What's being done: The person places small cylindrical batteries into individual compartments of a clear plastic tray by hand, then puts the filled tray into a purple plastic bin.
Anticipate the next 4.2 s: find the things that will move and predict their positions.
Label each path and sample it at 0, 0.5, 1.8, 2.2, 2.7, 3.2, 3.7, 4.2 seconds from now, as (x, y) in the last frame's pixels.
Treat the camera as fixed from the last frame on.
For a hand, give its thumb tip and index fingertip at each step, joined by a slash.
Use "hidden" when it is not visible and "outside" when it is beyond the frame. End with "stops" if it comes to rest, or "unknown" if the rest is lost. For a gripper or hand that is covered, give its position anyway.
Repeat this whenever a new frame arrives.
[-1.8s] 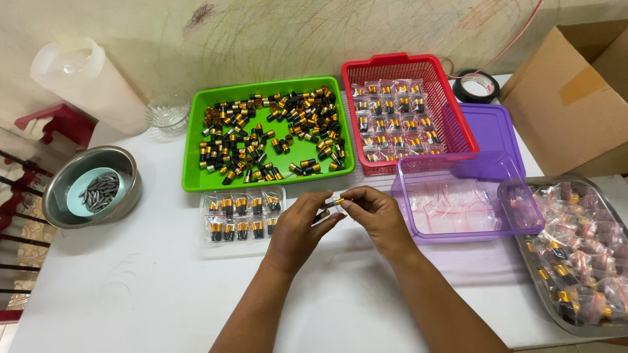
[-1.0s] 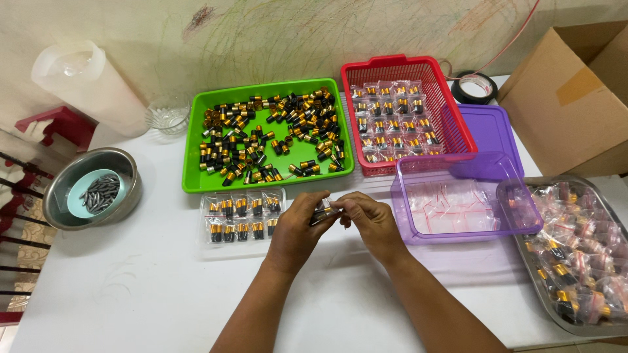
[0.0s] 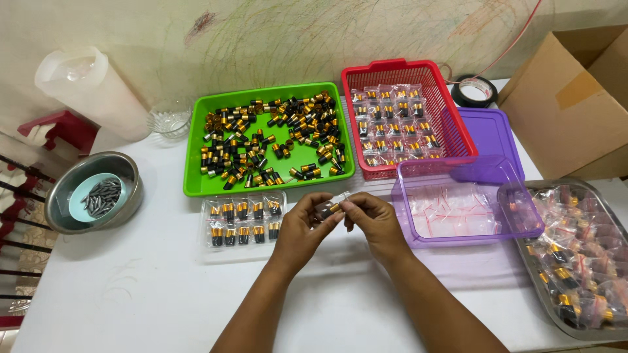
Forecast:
left hand: (343, 217)/(333, 195) (326, 201)/(328, 201) (332, 205)/(331, 202) (336, 207)/(334, 203) (334, 206)/(334, 204) (336, 207)/(337, 206) stops

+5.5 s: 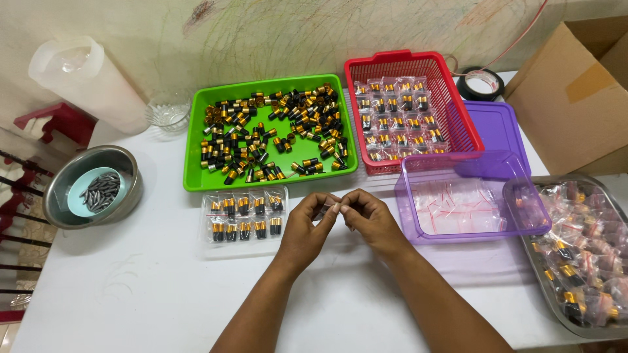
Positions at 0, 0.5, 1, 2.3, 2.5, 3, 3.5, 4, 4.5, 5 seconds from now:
left hand: (337, 207)/(337, 206) (332, 204)/(331, 205) (336, 205)/(335, 208) (332, 196)/(332, 198) (330, 196)/(330, 197) (333, 194)/(335, 197) (330, 193)/(333, 195) (331, 195)/(334, 196) (331, 195)/(334, 198) (339, 202)/(339, 194)
right hand: (343, 210)/(340, 209) (344, 207)/(341, 208) (342, 208)/(343, 207) (339, 199)/(341, 201) (341, 198)/(341, 201) (343, 200)/(339, 201) (339, 197)/(337, 197) (338, 201)/(338, 200) (339, 198)/(338, 198) (339, 198)/(339, 194)

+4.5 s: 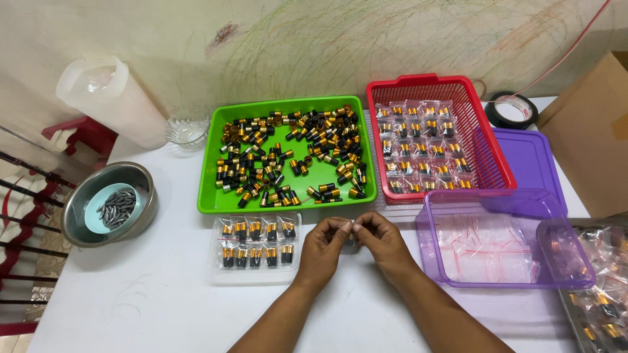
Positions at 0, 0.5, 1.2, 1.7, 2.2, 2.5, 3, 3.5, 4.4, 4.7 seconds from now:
small clear zip bag of black-and-gold batteries: (351, 237) (350, 230) (296, 231) (227, 252) stops
left hand: (347, 224)/(350, 227) (355, 232)/(355, 222) (351, 233)/(355, 230) (366, 235)/(369, 235) (364, 237)/(367, 238) (365, 238)/(367, 239) (365, 241)/(367, 240) (366, 241)/(367, 242) (363, 240)/(365, 240) (363, 239)/(361, 244)
right hand: (355, 226)/(354, 225) (356, 226)/(355, 221) (304, 224)/(303, 220) (248, 244)/(251, 244) (249, 243)/(252, 247) (252, 241)/(255, 248) (236, 265)/(241, 261) (238, 269)/(244, 262) (298, 319)/(295, 307) (310, 308)/(309, 295)

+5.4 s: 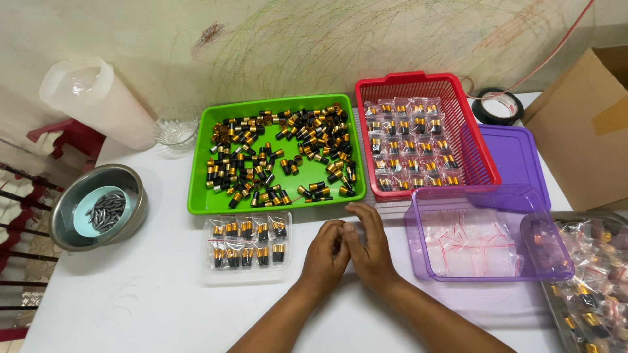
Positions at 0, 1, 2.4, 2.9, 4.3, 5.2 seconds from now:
left hand: (348, 236)/(348, 240) (248, 171)/(249, 170) (286, 139)/(293, 139) (291, 139)/(299, 127) (281, 125)/(285, 121) (334, 250)/(340, 250)
right hand: (350, 225)/(346, 209) (340, 222)/(334, 226) (335, 227)/(332, 231) (334, 227)/(333, 232) (336, 227)/(333, 232) (334, 246)/(334, 227)

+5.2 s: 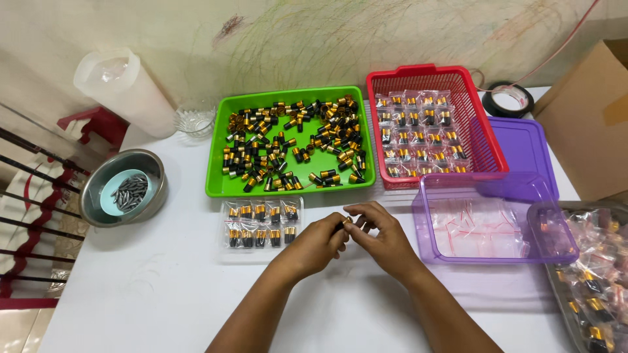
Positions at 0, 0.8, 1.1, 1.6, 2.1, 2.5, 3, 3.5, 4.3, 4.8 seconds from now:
black-and-gold cylindrical battery: (344, 223) (354, 224) (354, 225) (352, 228) (355, 227) (353, 228) (353, 227) (353, 232) stops
left hand: (344, 231)/(350, 232) (342, 214)/(352, 235) (350, 224)/(353, 234) (347, 218)/(351, 242) (348, 221)/(353, 235) (348, 221)/(352, 237) (349, 221)/(353, 235) (347, 222)/(352, 238) (347, 218)/(361, 243) (350, 222)/(363, 247)
right hand: (345, 226)/(345, 209) (358, 229)/(357, 220) (361, 225)/(359, 223) (355, 232)/(354, 225) (357, 228)/(356, 224) (356, 229)/(354, 224) (358, 226)/(354, 223) (355, 230)/(353, 225) (355, 232)/(352, 226) (357, 224)/(359, 229)

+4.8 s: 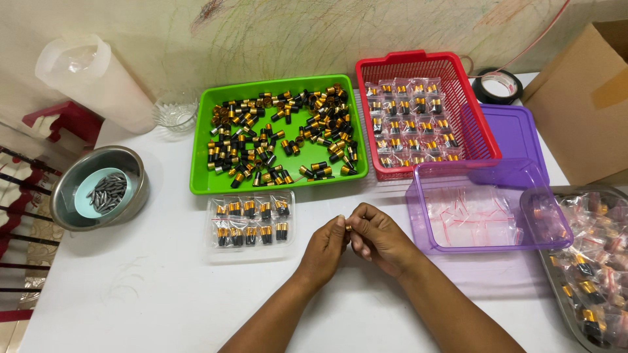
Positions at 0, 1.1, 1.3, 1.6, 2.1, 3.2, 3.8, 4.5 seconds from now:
black-and-gold cylindrical battery: (348, 228) (364, 224) (365, 227) (365, 230) hidden hidden hidden hidden
left hand: (343, 215)/(357, 240) (333, 210)/(344, 215) (331, 211)/(342, 208) (334, 212)/(342, 221) (338, 214)/(345, 237) stops
right hand: (350, 217)/(352, 222) (366, 215)/(362, 207) (356, 220)/(351, 211) (350, 224)/(346, 215) stops

